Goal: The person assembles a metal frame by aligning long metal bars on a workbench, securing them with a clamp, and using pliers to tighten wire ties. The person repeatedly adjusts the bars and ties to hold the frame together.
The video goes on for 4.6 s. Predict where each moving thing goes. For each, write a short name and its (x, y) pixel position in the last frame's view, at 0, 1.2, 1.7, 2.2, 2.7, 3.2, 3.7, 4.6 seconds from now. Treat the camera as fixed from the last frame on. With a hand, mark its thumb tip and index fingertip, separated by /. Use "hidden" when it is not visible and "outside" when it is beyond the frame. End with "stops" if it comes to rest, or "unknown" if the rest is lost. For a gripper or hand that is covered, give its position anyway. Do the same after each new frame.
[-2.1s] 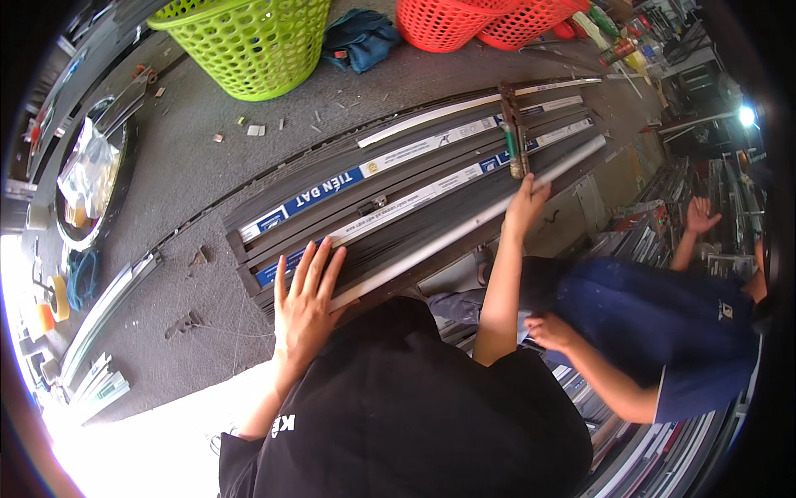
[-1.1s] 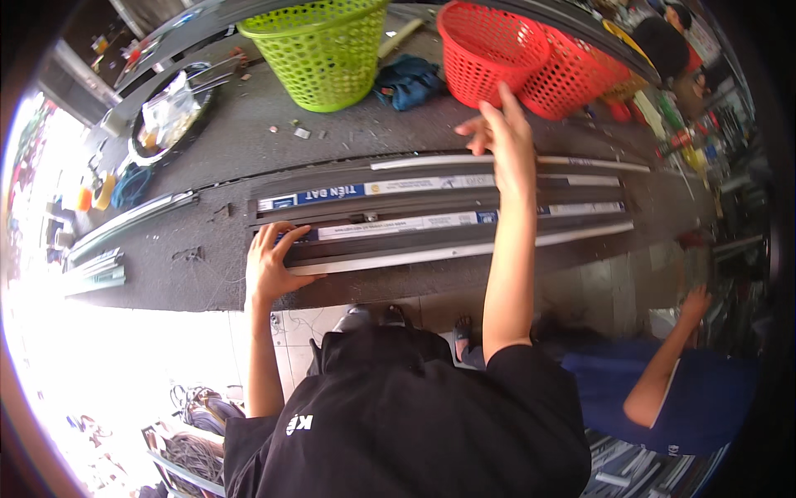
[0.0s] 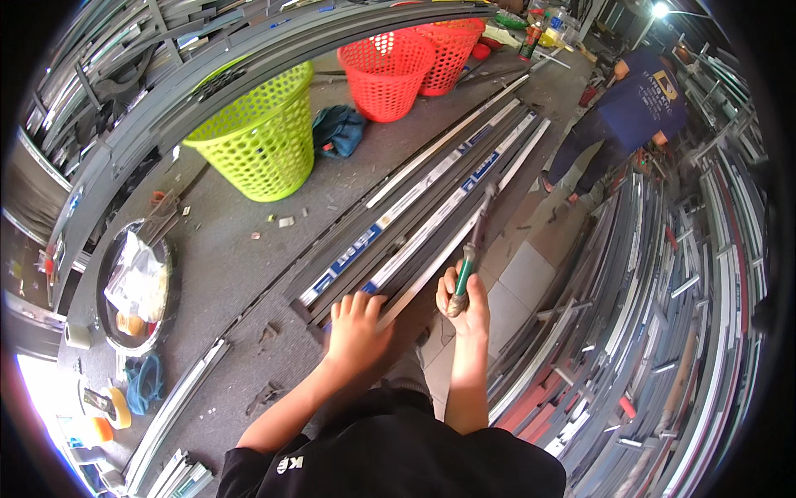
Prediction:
green-handled metal snips: (473, 249) (331, 408) (329, 415) (307, 404) (293, 394) (293, 392) (295, 391) (399, 440)
pleated screen with long white edge bar: (454, 243) (411, 252) (412, 262) (400, 275) (407, 283) (410, 284) (409, 284) (452, 247)
left hand: (389, 323)/(383, 298) (397, 298)/(384, 288) (394, 296)/(379, 279) (393, 285)/(385, 272) (403, 281)/(392, 268) (408, 279)/(396, 265) (408, 279)/(395, 263) (402, 311)/(402, 280)
right hand: (478, 272)/(454, 267) (352, 465)/(331, 425) (341, 472)/(323, 420) (306, 451)/(302, 400) (294, 435)/(293, 384) (297, 434)/(298, 386) (297, 435)/(301, 383) (393, 475)/(401, 441)

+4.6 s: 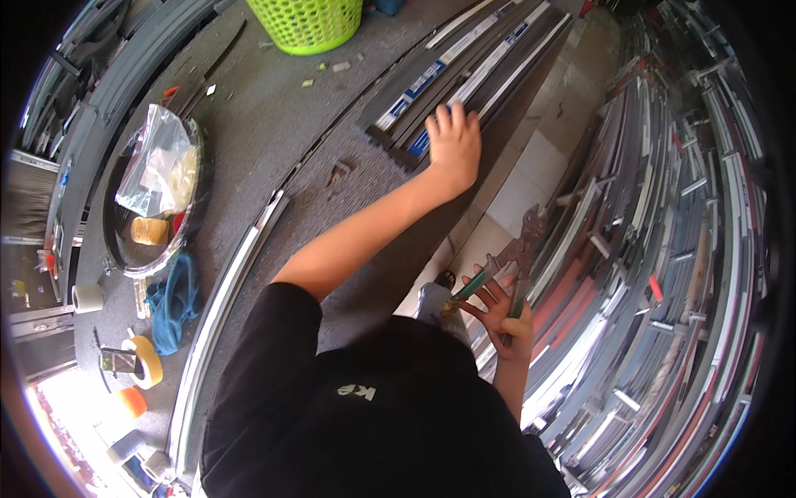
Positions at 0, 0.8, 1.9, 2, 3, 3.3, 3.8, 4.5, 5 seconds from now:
green-handled metal snips: (512, 264) (558, 115) (501, 43) (503, 45) (453, 122) (471, 114) (479, 88) (455, 145) (449, 145)
pleated screen with long white edge bar: (512, 82) (513, 74) (483, 111) (483, 113) (527, 67) (531, 65) (495, 133) (498, 129) (498, 120)
left hand: (467, 150)/(466, 116) (440, 158)/(438, 123) (510, 85)/(496, 66) (510, 86)/(496, 68) (454, 181)/(441, 172) (471, 183)/(455, 171) (492, 175)/(480, 152) (491, 149)/(470, 137) (487, 147)/(468, 134)
right hand: (498, 326)/(501, 279) (575, 156)/(563, 128) (540, 52)/(495, 49) (542, 54)/(497, 53) (482, 113)/(458, 89) (497, 116)/(480, 80) (506, 99)/(481, 77) (486, 130)/(458, 129) (481, 125)/(456, 127)

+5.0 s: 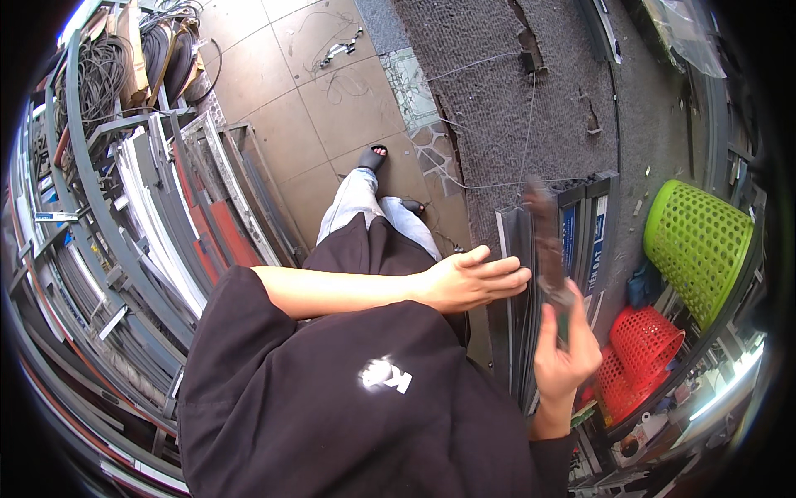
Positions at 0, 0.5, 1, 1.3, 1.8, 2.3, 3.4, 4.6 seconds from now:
green-handled metal snips: (549, 255) (550, 258) (558, 255) (629, 268) (610, 276) stops
pleated screen with long white edge bar: (514, 317) (515, 316) (514, 314) (513, 313) (516, 308) (520, 329) (514, 333) (524, 339)
small black plastic cord clip: (527, 61) (527, 61) (527, 61) (527, 61) (503, 52) (515, 96) (505, 152) (511, 197)
left hand: (486, 286)/(519, 277) (479, 285)/(515, 275) (481, 282)/(516, 275) (475, 290)/(509, 286) (514, 73)/(516, 35) (512, 88)/(519, 66) (469, 181)/(506, 137) (485, 206)/(514, 190)
right hand: (551, 304)/(574, 278) (547, 302)/(565, 275) (557, 304)/(576, 278) (607, 299)/(629, 286) (511, 289)/(534, 280) (502, 260)/(520, 258) (497, 258)/(508, 262) (509, 265)/(519, 270)

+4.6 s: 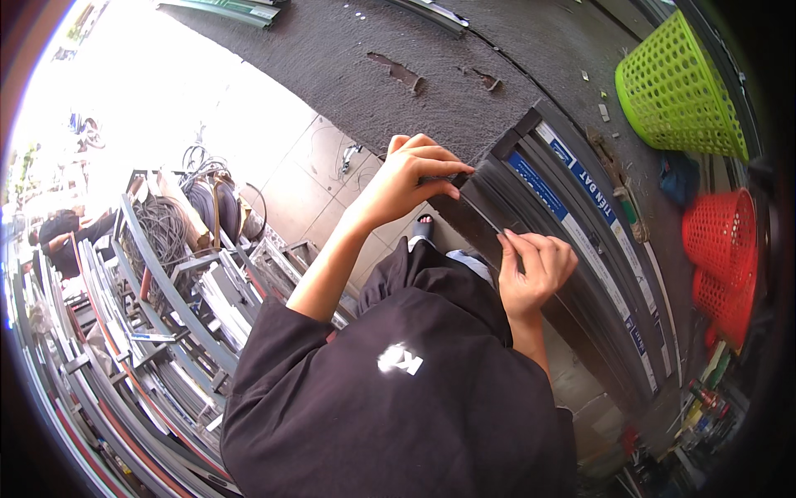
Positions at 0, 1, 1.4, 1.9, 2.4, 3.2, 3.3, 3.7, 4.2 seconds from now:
pleated screen with long white edge bar: (553, 293) (551, 266) (553, 261) (558, 251) (551, 250) (550, 244) (542, 247) (538, 243) (527, 238)
small black plastic cord clip: (461, 179) (484, 175) (482, 173) (491, 169) (492, 174) hidden hidden hidden hidden
left hand: (453, 199)/(468, 174) (490, 213)/(502, 164) (491, 205)/(492, 157) (496, 203)/(503, 153) (499, 204)/(512, 158) (527, 221)/(512, 239) (522, 209)/(503, 232) (483, 197)/(500, 174) (479, 188)/(497, 168)
right hand: (503, 235)/(509, 232) (525, 234)/(533, 234) (524, 233)/(533, 231) (521, 236)/(531, 188) (520, 225)/(525, 205) (519, 236)/(526, 187) (515, 246)/(516, 197) (627, 175)/(632, 165) (624, 198)/(628, 180)

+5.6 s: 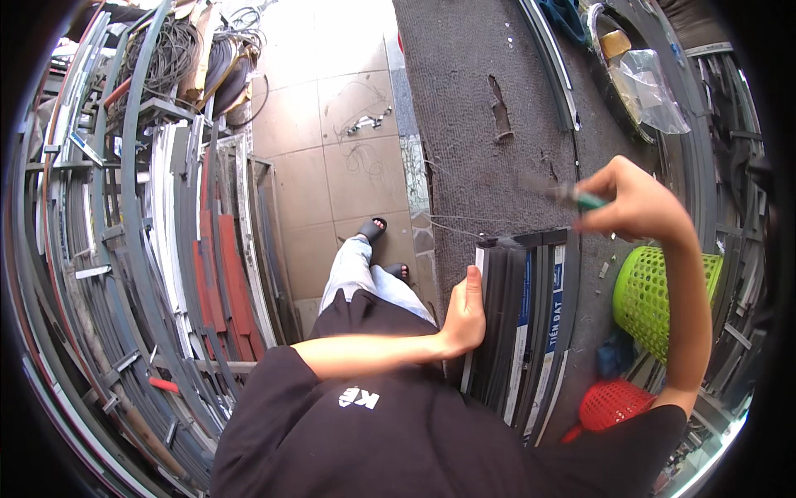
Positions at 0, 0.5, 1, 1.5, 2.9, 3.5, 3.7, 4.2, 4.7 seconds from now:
green-handled metal snips: (575, 198) (586, 194) (541, 246) (544, 247) (555, 147) (531, 158) stops
pleated screen with long white edge bar: (479, 349) (478, 349) (481, 345) (491, 335) (498, 330) (470, 360) (476, 371) (479, 370) (468, 367)
left hand: (468, 268)/(485, 299) (467, 269)/(482, 304) (466, 283)/(500, 314) (470, 286)/(491, 322) (508, 293)/(501, 288) (495, 295)/(445, 261) (486, 278)/(444, 261) (483, 267)/(498, 226) (487, 272)/(504, 227)
right hand: (585, 227)/(584, 222) (588, 232)/(606, 232) (588, 279)/(580, 268) (592, 267)/(589, 257) (559, 216)/(572, 216) (446, 355)/(486, 325) (455, 348)/(477, 320) (491, 458)/(488, 473) (471, 466)/(452, 471)

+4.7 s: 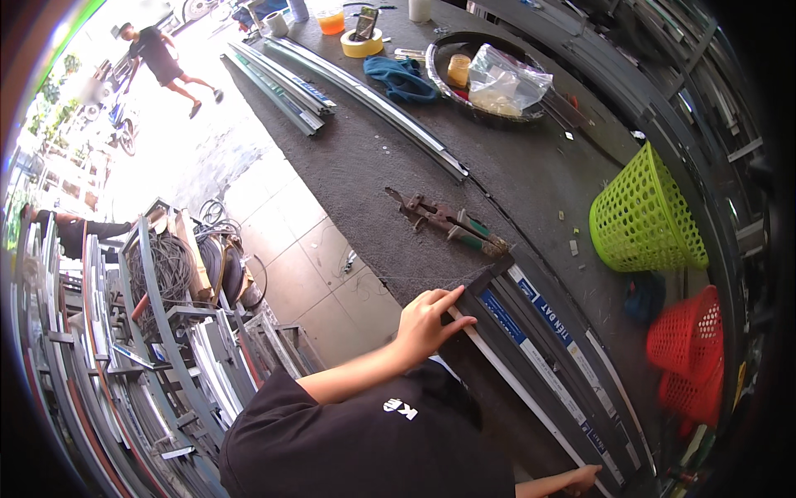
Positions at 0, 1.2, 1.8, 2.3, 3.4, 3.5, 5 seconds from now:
pleated screen with long white edge bar: (529, 396) (527, 436) (491, 433) (504, 423) (517, 413) (519, 413) (532, 422)
left hand: (471, 321)/(462, 283) (543, 412)/(551, 420) (534, 403)/(548, 415) (517, 404)/(545, 403) (429, 267)/(444, 261) (430, 264)/(442, 259) (434, 260)/(442, 252)
right hand: (599, 470)/(585, 485) outside (584, 487)/(579, 491) (585, 481)/(580, 484) (592, 487)/(594, 486) (592, 487)/(595, 486) (595, 481)/(595, 481)

